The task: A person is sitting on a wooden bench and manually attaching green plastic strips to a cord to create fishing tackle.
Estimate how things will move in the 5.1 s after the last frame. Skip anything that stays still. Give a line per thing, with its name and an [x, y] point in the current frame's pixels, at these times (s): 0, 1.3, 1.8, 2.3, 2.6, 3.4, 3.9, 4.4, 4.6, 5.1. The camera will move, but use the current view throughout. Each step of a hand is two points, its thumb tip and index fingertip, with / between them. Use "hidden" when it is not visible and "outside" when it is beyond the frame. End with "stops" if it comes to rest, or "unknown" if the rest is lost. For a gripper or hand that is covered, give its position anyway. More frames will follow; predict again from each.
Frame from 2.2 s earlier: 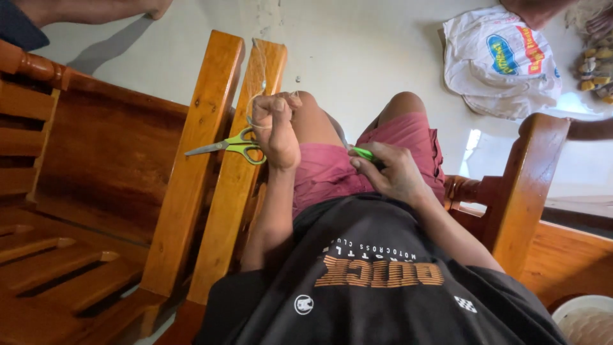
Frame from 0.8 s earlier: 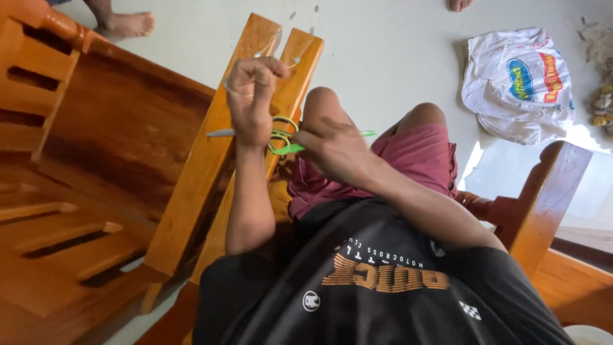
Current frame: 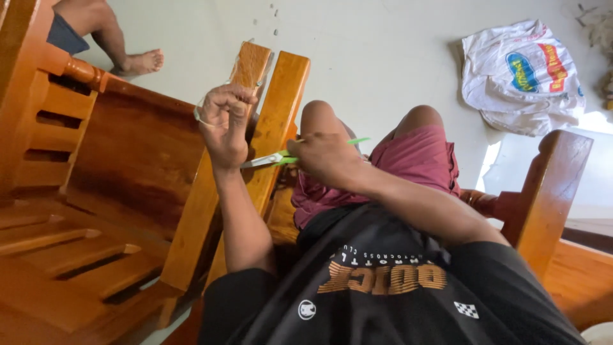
green-handled scissors: [281, 157] [444, 116] [450, 115] [474, 106] [551, 78] outside [611, 100] [595, 101] [594, 102] [606, 103]
green plastic netting needle: [324, 150] [450, 129] [457, 128] [473, 116] [503, 117] [553, 122] [551, 113] [541, 114] [540, 116] [550, 118]
clear fishing net line with small sinkers: [228, 94] [369, 113] [376, 113] [384, 104] [454, 116] [437, 73] [406, 94] [402, 111] [404, 112] [411, 119]
left hand: [244, 101]/[243, 109] [386, 119]/[370, 125] [398, 120]/[380, 127] [402, 113]/[384, 117] [434, 99]/[447, 99] [372, 35]/[382, 22] [335, 77]/[341, 56] [337, 101]/[345, 79] [342, 105]/[350, 83] [366, 102]/[379, 79]
right hand: [299, 164]/[298, 154] [433, 129]/[437, 96] [437, 125]/[446, 95] [449, 116]/[459, 82] [487, 96]/[487, 70] [570, 81]/[596, 77] [571, 75]/[587, 78] [563, 78]/[578, 82] [563, 80]/[578, 84] [572, 83]/[587, 86]

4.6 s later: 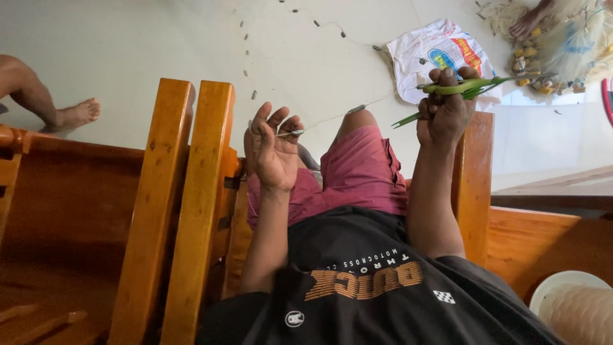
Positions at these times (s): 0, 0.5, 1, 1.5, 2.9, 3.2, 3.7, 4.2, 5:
green-handled scissors: [471, 85] [482, 84] [466, 80] [419, 87] [307, 124] [306, 126] [307, 127] [308, 122] [298, 127]
green plastic netting needle: [443, 103] [452, 103] [428, 109] [408, 104] [330, 137] [330, 138] [331, 139] [329, 135] [323, 137]
clear fishing net line with small sinkers: [324, 122] [331, 127] [310, 121] [270, 137] [266, 140] [264, 142] [265, 143] [247, 144] [257, 149]
left hand: [262, 125]/[266, 104] [280, 119]/[289, 96] [256, 126]/[263, 119] [243, 129]/[256, 127] [240, 146]/[255, 146] [239, 147]/[254, 147] [242, 149]/[256, 149] [244, 150]/[241, 149] [245, 151]/[244, 153]
right hand: [452, 70]/[465, 71] [460, 71]/[474, 71] [426, 76]/[440, 76] [387, 94]/[403, 82] [319, 136]/[313, 109] [317, 140]/[311, 112] [319, 139]/[313, 113] [314, 134]/[311, 108] [317, 133]/[301, 111]

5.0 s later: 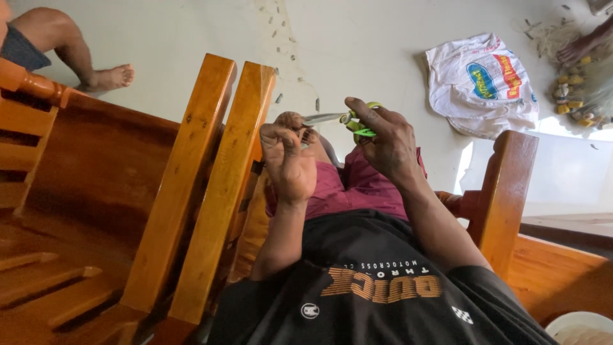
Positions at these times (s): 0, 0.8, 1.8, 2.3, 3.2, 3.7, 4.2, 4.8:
green-handled scissors: [346, 118] [345, 118] [319, 83] [221, 124] [215, 135] stops
green plastic netting needle: [365, 132] [365, 135] [341, 94] [257, 120] [285, 153] [380, 133] [420, 122] [476, 127]
clear fishing net line with small sinkers: [303, 134] [302, 133] [125, 85] [91, 62] [214, 140] [336, 132] [378, 140] [294, 159]
left hand: [292, 135]/[288, 136] [294, 134]/[290, 136] [78, 67]/[95, 66] [16, 36]/[52, 41] [174, 136]/[192, 126] [344, 128]/[343, 117] [410, 158]/[386, 119] [334, 164]/[302, 147]
right hand: [358, 128]/[349, 103] [355, 127]/[351, 105] [340, 107]/[331, 81] [247, 130]/[228, 111] [294, 159]/[292, 150] [379, 137]/[378, 125] [440, 106]/[430, 106] [548, 114]/[543, 93]

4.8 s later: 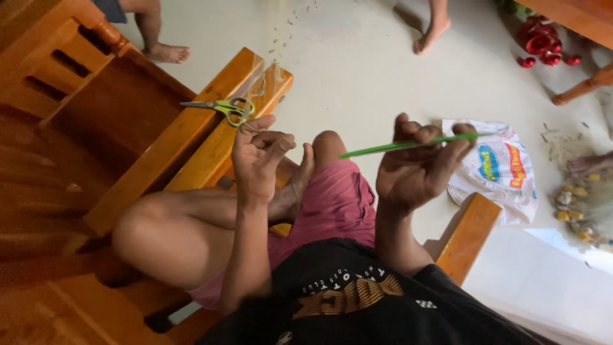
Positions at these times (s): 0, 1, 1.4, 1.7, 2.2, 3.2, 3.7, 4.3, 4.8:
green plastic netting needle: [409, 145] [470, 148] [477, 152] [476, 154] [410, 148] [331, 153] [349, 140] [332, 135] [326, 97]
clear fishing net line with small sinkers: [261, 125] [239, 130] [236, 128] [231, 127] [247, 138] [299, 150] [253, 137] [265, 114] [242, 92]
left hand: [291, 141]/[271, 119] [271, 145]/[257, 125] [266, 144]/[250, 125] [258, 145]/[245, 125] [279, 150]/[263, 126] [310, 153]/[292, 130] [269, 137]/[273, 135] [237, 96]/[256, 95] [228, 78]/[239, 78]
right hand: [463, 148]/[461, 128] [497, 150]/[485, 134] [519, 154]/[509, 136] [519, 156]/[509, 136] [377, 142]/[393, 122] [317, 157]/[316, 150] [318, 145]/[317, 141] [307, 138]/[306, 136] [299, 101]/[300, 104]

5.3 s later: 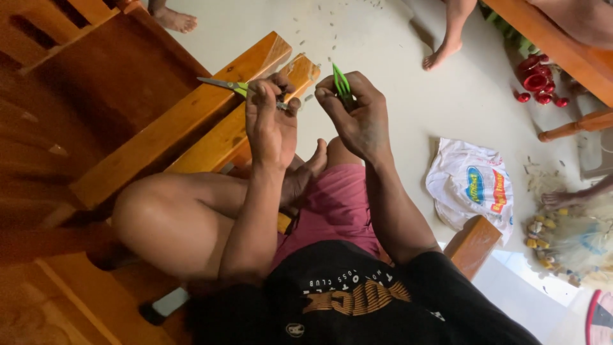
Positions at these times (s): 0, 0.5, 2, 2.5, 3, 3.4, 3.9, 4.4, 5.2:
green plastic netting needle: [343, 88] [344, 98] [344, 104] [337, 105] [348, 89] [349, 151] [337, 148] [332, 129] [423, 168]
clear fishing net line with small sinkers: [289, 102] [305, 105] [305, 103] [309, 94] [329, 93] [332, 89] [319, 91] stops
left hand: [262, 87]/[273, 97] [303, 106]/[286, 108] [307, 109]/[288, 113] [318, 104]/[295, 104] [342, 105]/[327, 101] [340, 97]/[324, 102] [323, 96]/[303, 95] [324, 97]/[304, 98] [321, 102]/[306, 106]
right hand: [318, 92]/[318, 87] [316, 103]/[315, 100] [319, 113]/[318, 100] [338, 101]/[335, 99] [367, 96]/[363, 71] [341, 154]/[327, 149] [337, 146]/[331, 135] [339, 135]/[332, 128] [418, 173]/[409, 158]

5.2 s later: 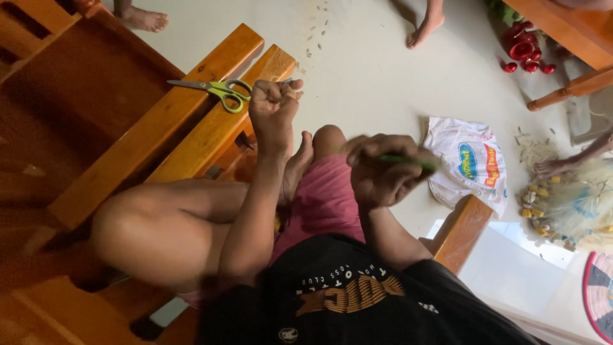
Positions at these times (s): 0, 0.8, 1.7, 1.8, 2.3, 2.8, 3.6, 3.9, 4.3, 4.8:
green plastic netting needle: [402, 160] [306, 143] [311, 180] [308, 159] [318, 95] [278, 102] [333, 149] [320, 187] [311, 202] [338, 62]
clear fishing net line with small sinkers: [289, 86] [290, 95] [273, 104] [269, 98] [264, 108] [268, 111] [250, 103] [253, 99] [257, 99] [258, 100]
left hand: [296, 98]/[280, 103] [298, 102]/[281, 102] [290, 106]/[262, 108] [270, 96]/[256, 107] [256, 98]/[254, 109] [266, 101]/[261, 112] [248, 96]/[245, 104] [268, 98]/[251, 112] [270, 92]/[248, 115] [253, 103]/[254, 101]
right hand: [398, 166]/[388, 151] [294, 148]/[299, 161] [297, 204]/[291, 177] [305, 180]/[293, 152] [299, 95]/[296, 85] [278, 109]/[274, 78] [334, 154]/[329, 141] [321, 187]/[309, 177] [300, 191]/[283, 186] [302, 85]/[299, 68]

